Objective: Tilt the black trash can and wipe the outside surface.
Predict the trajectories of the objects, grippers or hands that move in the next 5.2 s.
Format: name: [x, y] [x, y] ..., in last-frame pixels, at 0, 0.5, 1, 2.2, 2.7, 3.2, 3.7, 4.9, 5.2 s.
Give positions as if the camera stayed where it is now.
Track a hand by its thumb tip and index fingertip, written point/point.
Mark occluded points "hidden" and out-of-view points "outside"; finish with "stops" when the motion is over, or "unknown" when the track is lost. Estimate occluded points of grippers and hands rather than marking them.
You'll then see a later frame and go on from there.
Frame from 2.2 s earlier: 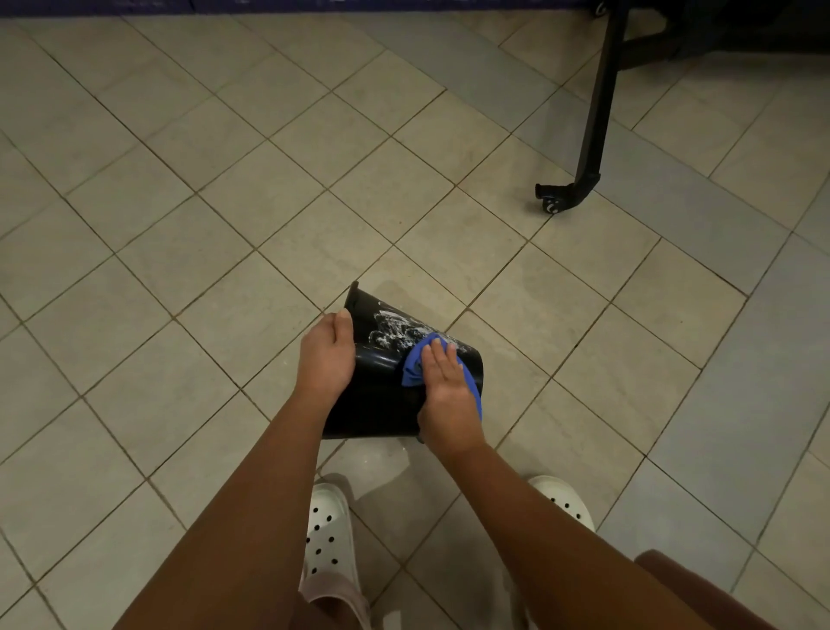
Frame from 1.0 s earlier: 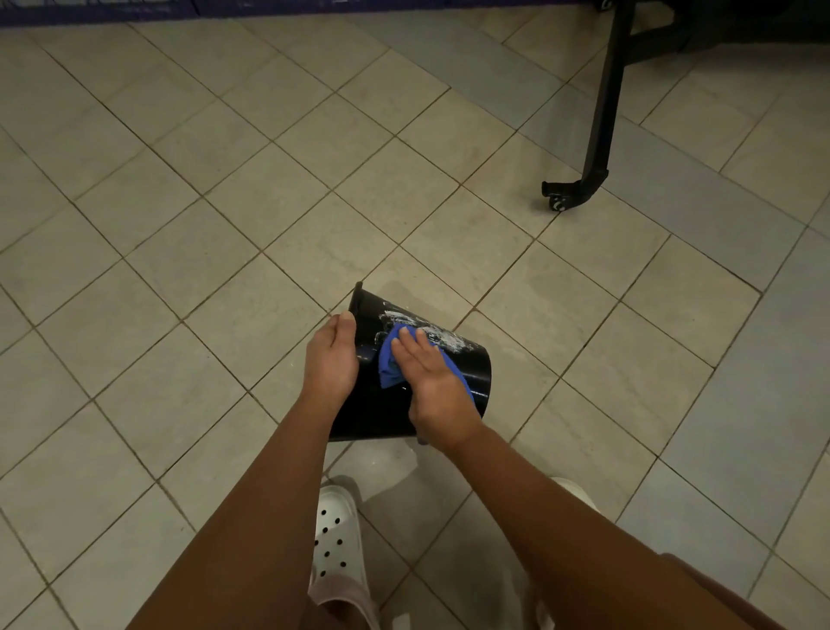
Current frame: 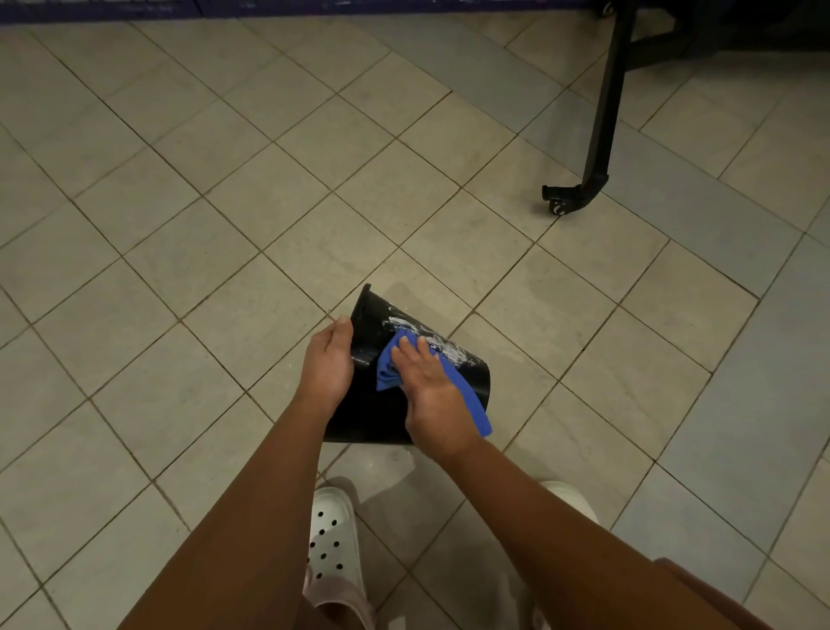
black trash can: [405, 377] [404, 378] [404, 378] [398, 384] [399, 393] [398, 360] stops
blue cloth: [424, 370] [415, 372] [407, 363] [424, 384] [427, 395] [448, 388] [456, 401] [452, 393] [466, 397]
left hand: [344, 315]/[369, 339] [343, 313]/[373, 338] [344, 314]/[377, 336] [356, 327]/[380, 345] [356, 321]/[375, 347] [349, 297]/[371, 319] [348, 298]/[361, 322] [347, 299]/[356, 316] [344, 300]/[352, 320]
right hand: [412, 389]/[400, 343] [403, 388]/[385, 342] [391, 371]/[368, 332] [410, 410]/[391, 355] [414, 420]/[394, 367] [433, 439]/[435, 369] [452, 445]/[442, 388] [445, 436]/[454, 370] [463, 435]/[465, 376]

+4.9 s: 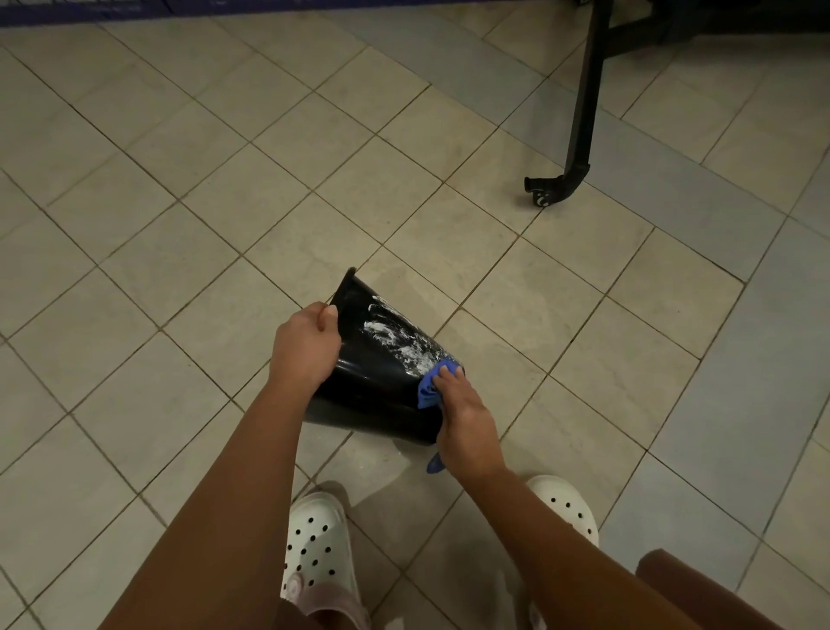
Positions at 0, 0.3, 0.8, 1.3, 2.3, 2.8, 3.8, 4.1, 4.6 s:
right hand: [432, 437]/[439, 369] [450, 434]/[450, 374] [442, 444]/[440, 372] [427, 428]/[433, 355] [432, 428]/[452, 354] [425, 439]/[448, 361] [424, 430]/[415, 368] [426, 437]/[442, 363] [424, 418]/[416, 359]

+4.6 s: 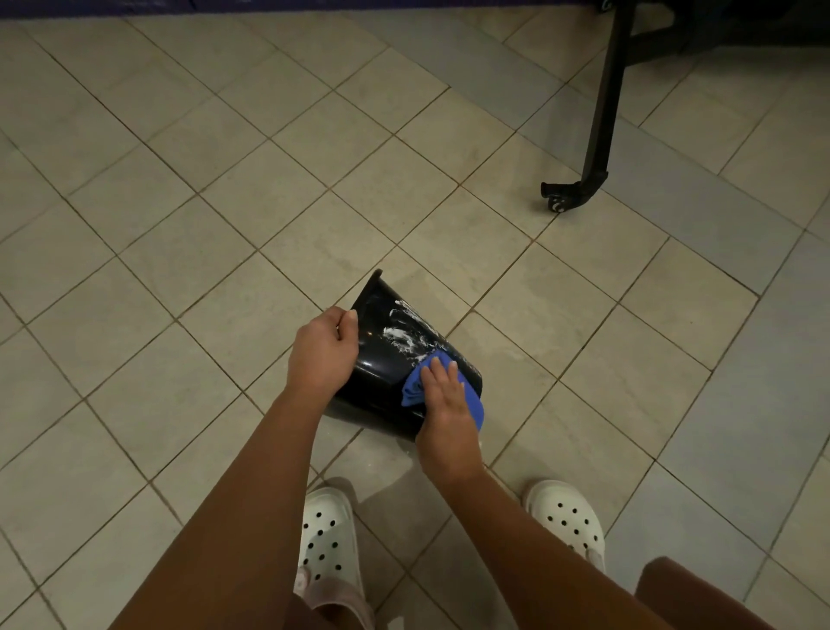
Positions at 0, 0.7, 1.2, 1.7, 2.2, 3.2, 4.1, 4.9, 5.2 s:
blue cloth: [440, 387] [454, 381] [441, 387] [440, 381] [439, 374] [438, 368] [442, 378] [436, 364] [436, 372]
left hand: [349, 307]/[354, 330] [355, 307]/[361, 328] [346, 306]/[349, 329] [352, 306]/[354, 330] [348, 309]/[352, 331] [347, 309]/[351, 331] [350, 314]/[352, 334] [353, 318]/[355, 340] [364, 296]/[380, 314]
right hand: [436, 418]/[431, 359] [440, 420]/[457, 349] [435, 417]/[431, 359] [435, 416]/[428, 357] [431, 396]/[425, 340] [429, 389]/[427, 330] [428, 396]/[426, 343] [421, 373]/[422, 317] [416, 384]/[417, 338]

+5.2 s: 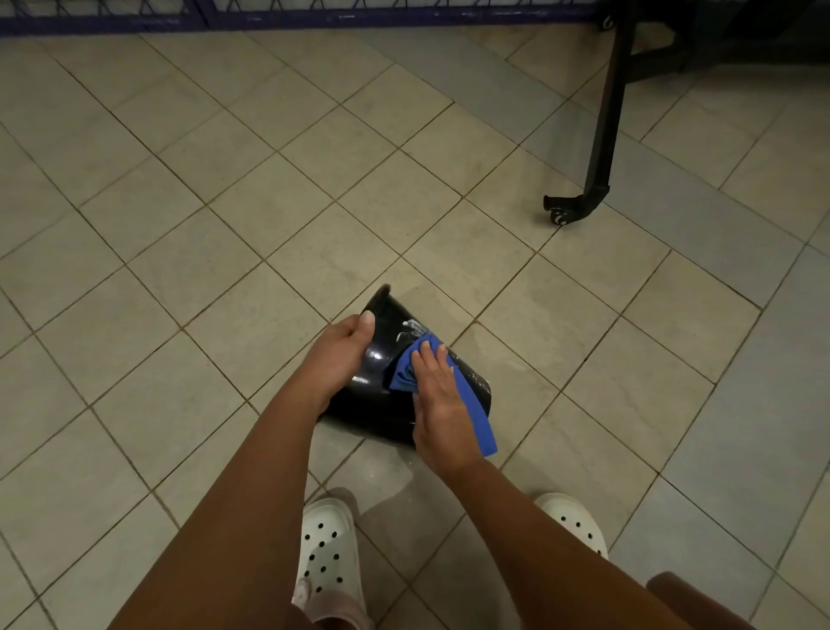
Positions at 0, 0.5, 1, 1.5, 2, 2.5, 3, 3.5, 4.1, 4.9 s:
blue cloth: [440, 383] [426, 402] [424, 389] [423, 372] [429, 365] [429, 394] [445, 387] [421, 379] [453, 346] [441, 380]
left hand: [370, 308]/[385, 325] [366, 309]/[385, 327] [365, 314]/[390, 329] [368, 317]/[393, 334] [366, 316]/[392, 329] [355, 312]/[377, 330] [358, 310]/[378, 325] [360, 313]/[382, 334] [360, 316]/[386, 332] [355, 316]/[374, 339]
right hand: [420, 395]/[421, 349] [406, 427]/[386, 371] [401, 407]/[389, 351] [403, 385]/[384, 329] [415, 378]/[398, 317] [408, 420]/[405, 352] [425, 409]/[422, 346] [394, 400]/[383, 332] [465, 332]/[465, 288] [463, 385]/[449, 364]

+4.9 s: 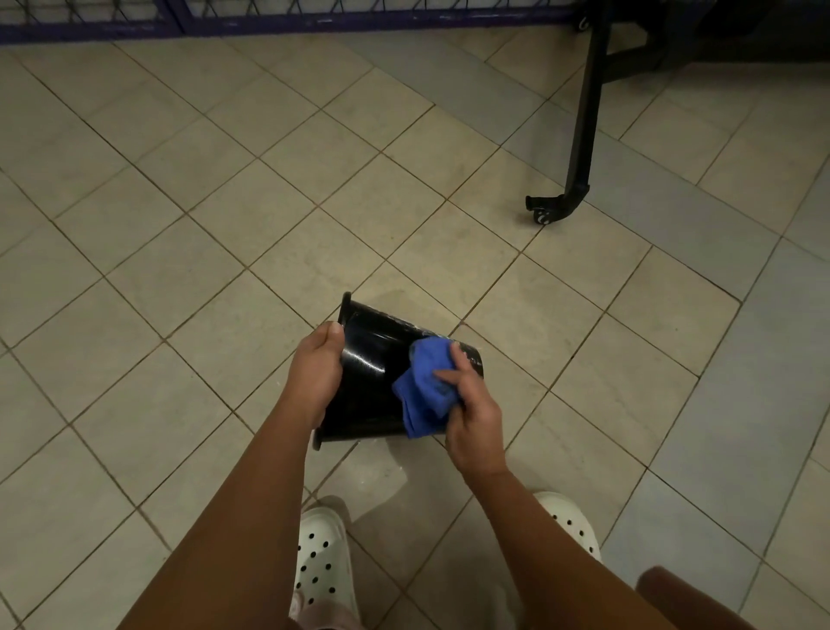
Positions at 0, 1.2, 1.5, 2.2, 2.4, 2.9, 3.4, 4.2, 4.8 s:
black trash can: [392, 374] [388, 381] [385, 382] [390, 391] [387, 390] [388, 390] [384, 388] [385, 392] [391, 386]
blue cloth: [427, 384] [441, 387] [447, 394] [452, 387] [453, 390] [450, 393] [444, 376] [445, 380] [460, 381]
left hand: [338, 323]/[358, 345] [329, 300]/[353, 333] [330, 309]/[348, 323] [330, 303]/[349, 323] [330, 302]/[353, 326] [330, 306]/[350, 329] [330, 308]/[349, 331] [333, 313]/[352, 331] [340, 311]/[355, 337]
right hand: [449, 388]/[435, 368] [438, 425]/[441, 374] [445, 434]/[446, 381] [437, 408]/[448, 367] [432, 407]/[449, 372] [454, 439]/[444, 390] [453, 423]/[443, 376] [450, 429]/[445, 380] [464, 399]/[466, 361]

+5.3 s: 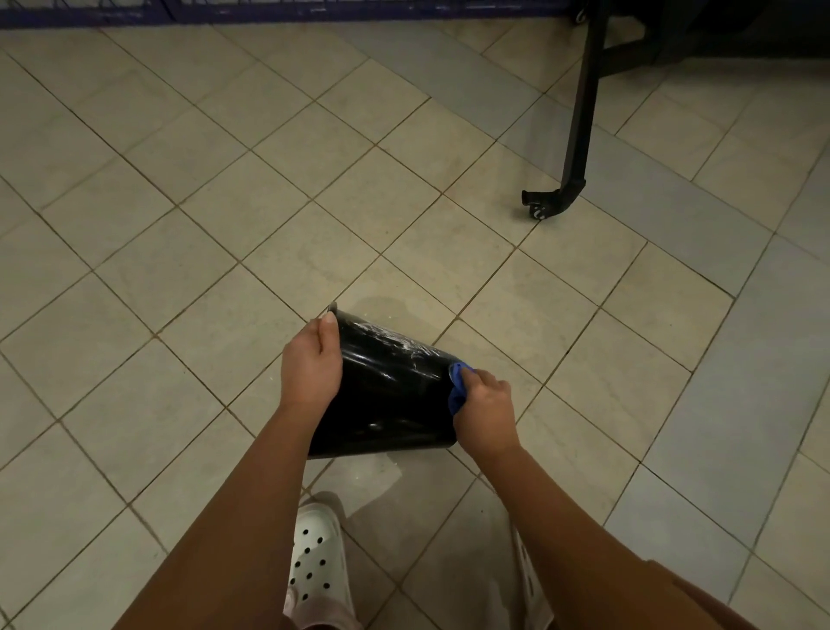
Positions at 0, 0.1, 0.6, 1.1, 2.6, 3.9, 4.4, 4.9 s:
black trash can: [383, 388] [385, 389] [385, 389] [385, 391] [394, 392] [397, 397] [395, 386] [387, 378]
blue cloth: [459, 384] [454, 380] [436, 371] [435, 363] [427, 356] [399, 355] [386, 347] [388, 342]
left hand: [325, 310]/[341, 333] [331, 308]/[346, 329] [328, 310]/[346, 329] [332, 311]/[344, 332] [335, 312]/[349, 334] [339, 315]/[363, 342] [337, 309]/[359, 336] [341, 287]/[364, 330]
right hand: [464, 401]/[463, 364] [456, 408]/[448, 372] [431, 425]/[435, 376] [431, 399]/[431, 354] [411, 380]/[418, 344] [380, 379]/[383, 333] [359, 369]/[364, 329] [376, 379]/[364, 324]

